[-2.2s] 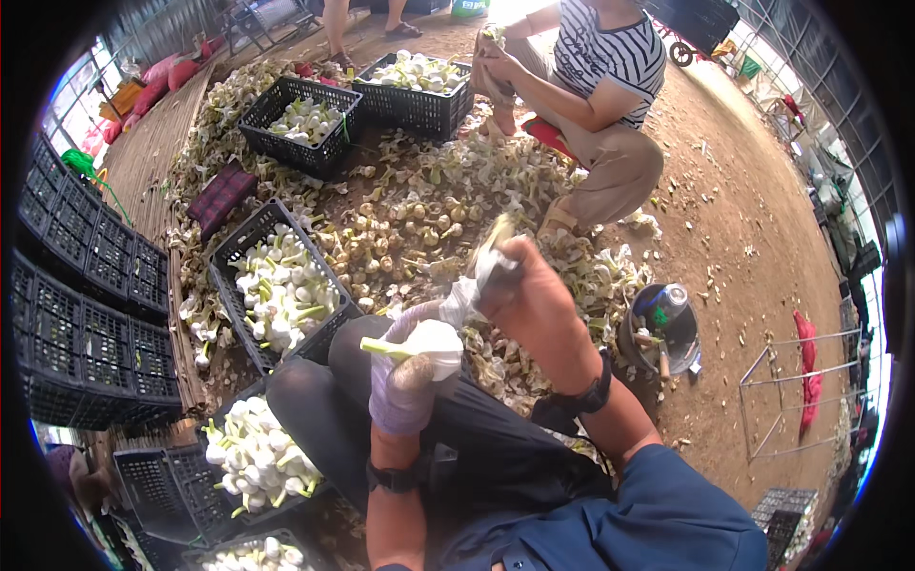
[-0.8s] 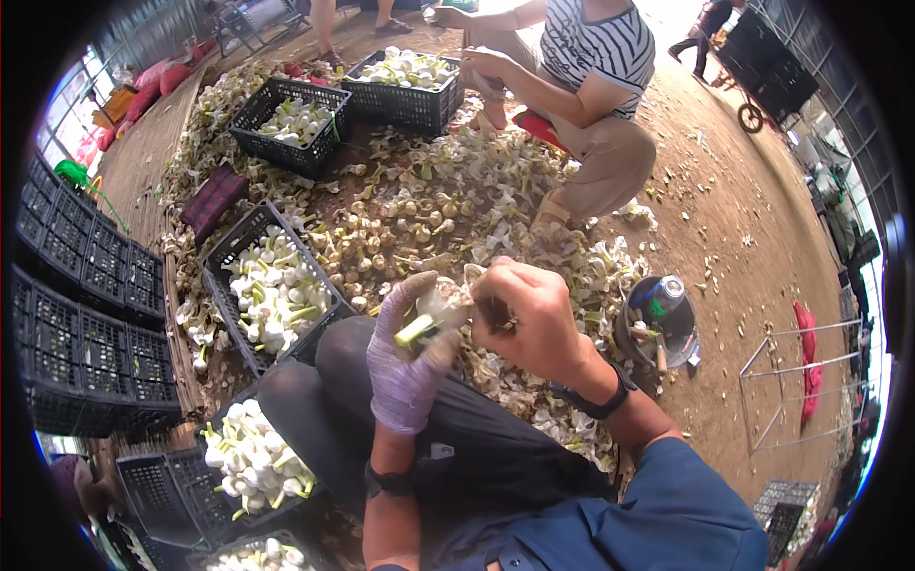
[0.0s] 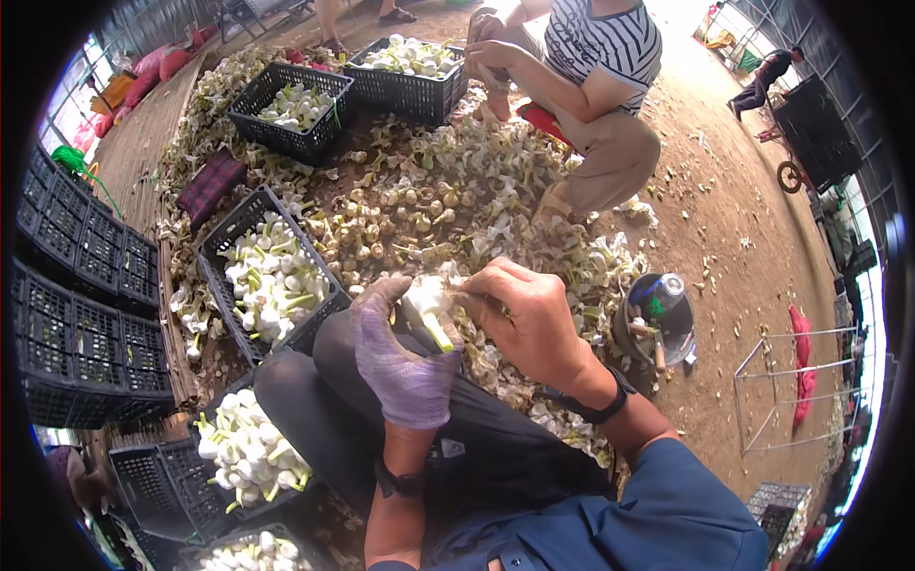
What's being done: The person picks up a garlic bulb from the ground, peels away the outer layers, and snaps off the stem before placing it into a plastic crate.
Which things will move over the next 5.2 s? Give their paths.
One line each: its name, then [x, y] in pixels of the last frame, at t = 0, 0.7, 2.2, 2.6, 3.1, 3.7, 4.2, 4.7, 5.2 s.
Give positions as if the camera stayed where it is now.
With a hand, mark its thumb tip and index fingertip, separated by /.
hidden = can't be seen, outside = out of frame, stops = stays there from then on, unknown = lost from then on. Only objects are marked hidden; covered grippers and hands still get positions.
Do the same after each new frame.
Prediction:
large white garlic bulb with green stem: [427, 301] [428, 307] [427, 313] [427, 309] [424, 313] [414, 313] [428, 310] [408, 306] [395, 315]
left hand: [442, 313]/[401, 280] [439, 331]/[399, 287] [439, 327]/[402, 279] [449, 326]/[401, 281] [434, 329]/[398, 285] [408, 336]/[388, 278] [439, 322]/[422, 286] [397, 324]/[391, 273] [354, 324]/[372, 276]
right hand: [461, 306]/[470, 292] [482, 270]/[490, 257] [466, 296]/[480, 281] [460, 312]/[467, 292] [463, 307]/[472, 286] [471, 288]/[486, 278] [461, 321]/[463, 303] [452, 321]/[470, 302] [475, 282]/[477, 278]

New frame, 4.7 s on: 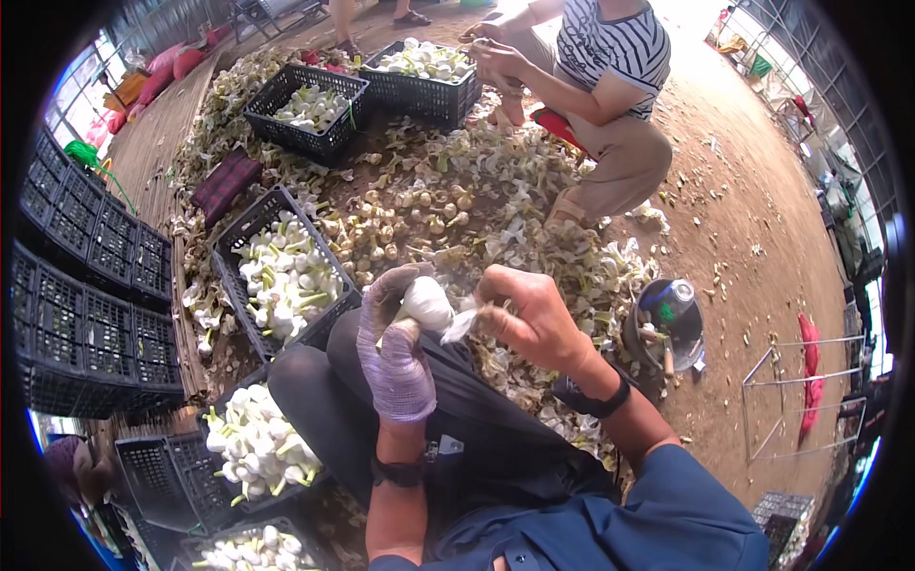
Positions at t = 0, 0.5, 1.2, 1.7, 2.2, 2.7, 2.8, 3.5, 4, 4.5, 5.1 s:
large white garlic bulb with green stem: [426, 303] [413, 311] [240, 456] hidden hidden hidden hidden hidden hidden hidden hidden
small garlic bulb with thin stem: hidden hidden hidden hidden hidden [437, 237] [435, 245] [491, 276] [440, 302] [441, 314] [439, 303]
left hand: [415, 319]/[410, 271] [372, 318]/[391, 273] [261, 460]/[254, 449] [320, 429]/[309, 421] [295, 426]/[282, 420] [237, 331]/[220, 320] [287, 318]/[262, 287] [486, 304]/[448, 258] [454, 324]/[422, 281] [459, 330]/[430, 297] [450, 309]/[423, 284]
right hand: [469, 319]/[486, 301] [491, 283]/[493, 279] [523, 323]/[523, 326] [477, 277]/[486, 273] [466, 227]/[464, 224] [447, 219]/[443, 229] [453, 224]/[448, 232] [522, 274]/[516, 246] [466, 298]/[448, 300] [465, 304]/[451, 310] [472, 309]/[463, 284]

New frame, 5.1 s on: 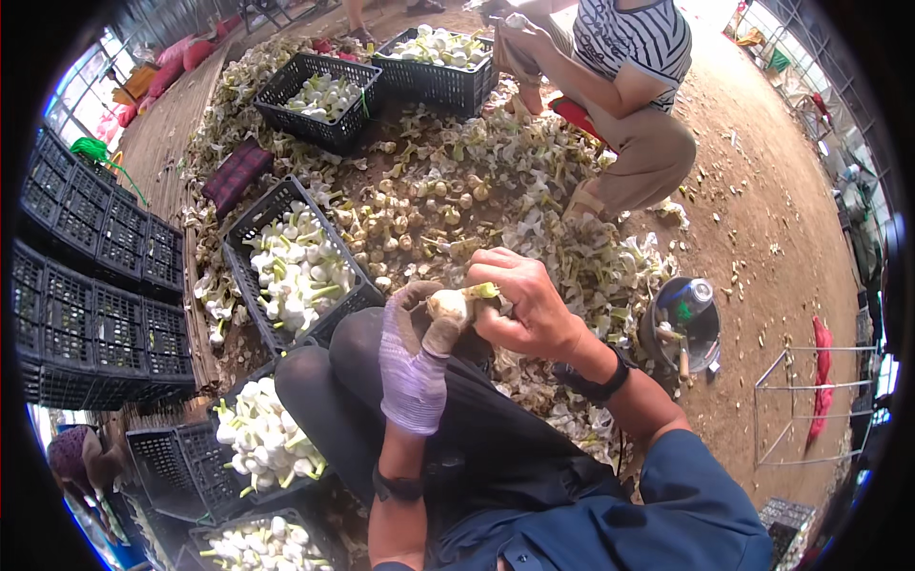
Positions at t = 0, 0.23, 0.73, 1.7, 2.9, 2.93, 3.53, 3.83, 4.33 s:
small garlic bulb with thin stem: [448, 307] [445, 302] [439, 311] [459, 327] [438, 321] [439, 320] [477, 301] [414, 273] hidden
left hand: [458, 315]/[431, 286] [453, 312]/[435, 286] [431, 314]/[438, 289] [478, 332]/[447, 294] [423, 334]/[421, 276] [421, 337]/[419, 277] [462, 336]/[439, 283] [396, 376]/[366, 306] [284, 368]/[265, 320]
right hand: [482, 313]/[473, 287] [464, 305]/[465, 295] [479, 320]/[464, 307] [499, 302]/[500, 274] [491, 276]/[503, 261] [496, 269]/[510, 258] [478, 311]/[463, 297] [416, 276]/[410, 273] [467, 217]/[476, 210]

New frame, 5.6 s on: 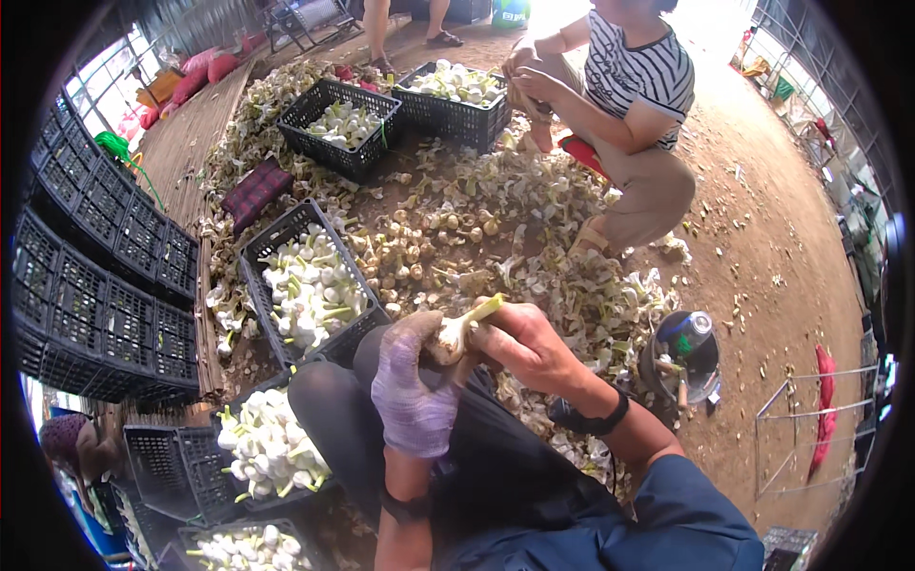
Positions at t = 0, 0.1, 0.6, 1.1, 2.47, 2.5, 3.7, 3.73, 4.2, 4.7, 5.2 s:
garlic bulb with long green stem: [449, 341] [456, 346] [458, 340] [461, 334] [466, 340] [468, 341] [454, 339] [456, 339] [465, 347] [468, 351] [475, 357]
left hand: [476, 355]/[431, 315] [480, 356]/[442, 319] [478, 359]/[443, 323] [469, 347]/[442, 310] [487, 357]/[464, 318] [488, 359]/[466, 319] [468, 359]/[442, 308] [469, 359]/[441, 308] [478, 367]/[466, 317] [474, 372]/[452, 305] [483, 376]/[475, 313]
right hand: [477, 328]/[466, 328] [481, 330]/[469, 332] [490, 331]/[488, 330] [482, 339]/[487, 329] [499, 347]/[514, 325] [502, 348]/[515, 328] [484, 338]/[487, 316] [480, 341]/[485, 318] [492, 346]/[494, 335] [487, 341]/[502, 330] [500, 352]/[504, 337]

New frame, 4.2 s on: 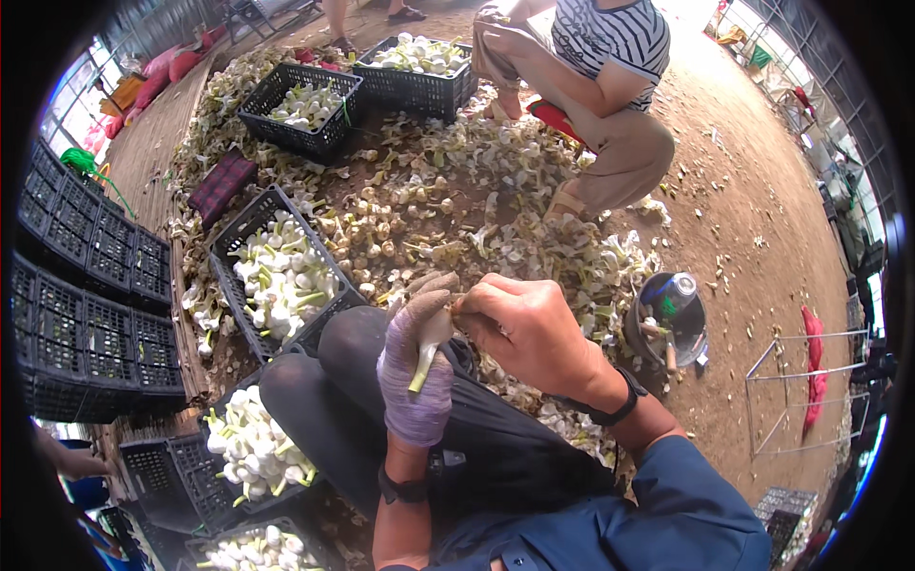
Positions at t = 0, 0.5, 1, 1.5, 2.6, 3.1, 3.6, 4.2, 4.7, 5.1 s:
garlic bulb with long green stem: [436, 325] [440, 329] [447, 335] [453, 339] hidden hidden hidden hidden hidden hidden
garlic bulb with short stem: hidden hidden hidden hidden hidden hidden [397, 251] [384, 308] [414, 316] [422, 322]
left hand: [452, 346]/[434, 293] [446, 353]/[418, 281] [457, 356]/[444, 287] [447, 372]/[439, 288] [267, 386]/[241, 336] [268, 339]/[254, 295] [280, 321]/[274, 306] [414, 329]/[361, 287] [429, 328]/[399, 308] [445, 334]/[395, 307]
right hand: [466, 322]/[467, 310] [460, 316]/[476, 303] [475, 328]/[479, 311] [483, 300]/[489, 289] [423, 245]/[427, 251] [396, 254]/[397, 245] [402, 252]/[399, 240] [418, 314]/[412, 285] [439, 300]/[435, 296] [453, 299]/[450, 299]

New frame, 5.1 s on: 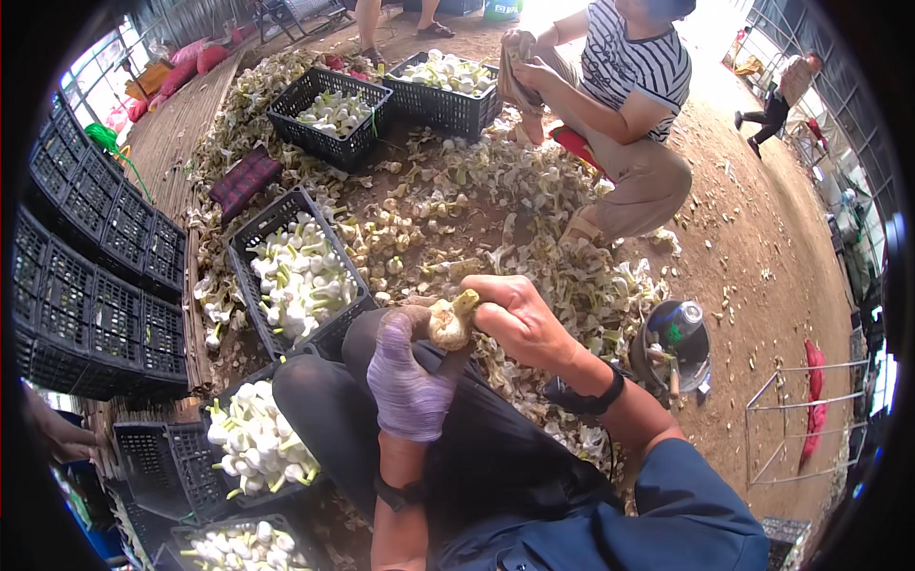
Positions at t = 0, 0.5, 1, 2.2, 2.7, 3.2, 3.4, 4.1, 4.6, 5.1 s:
garlic bulb with short stem: [449, 327] [452, 325] [458, 324] [461, 350] [460, 346] [481, 344] [486, 345] [472, 335] [463, 348] [460, 356]
left hand: [468, 340]/[425, 310] [472, 335]/[436, 313] [485, 346]/[439, 300] [463, 368]/[463, 313] [482, 362]/[459, 314] [518, 359]/[465, 316] [522, 364]/[471, 318] [452, 341]/[456, 299] [433, 344]/[441, 305] [445, 344]/[448, 315]
right hand: [481, 307]/[476, 307] [478, 317]/[468, 295] [492, 328]/[485, 302] [513, 353]/[501, 356] [531, 269]/[515, 275] [517, 347]/[523, 330] [520, 346]/[532, 333] [510, 316]/[517, 298] [496, 349]/[484, 338] [479, 353]/[483, 314]

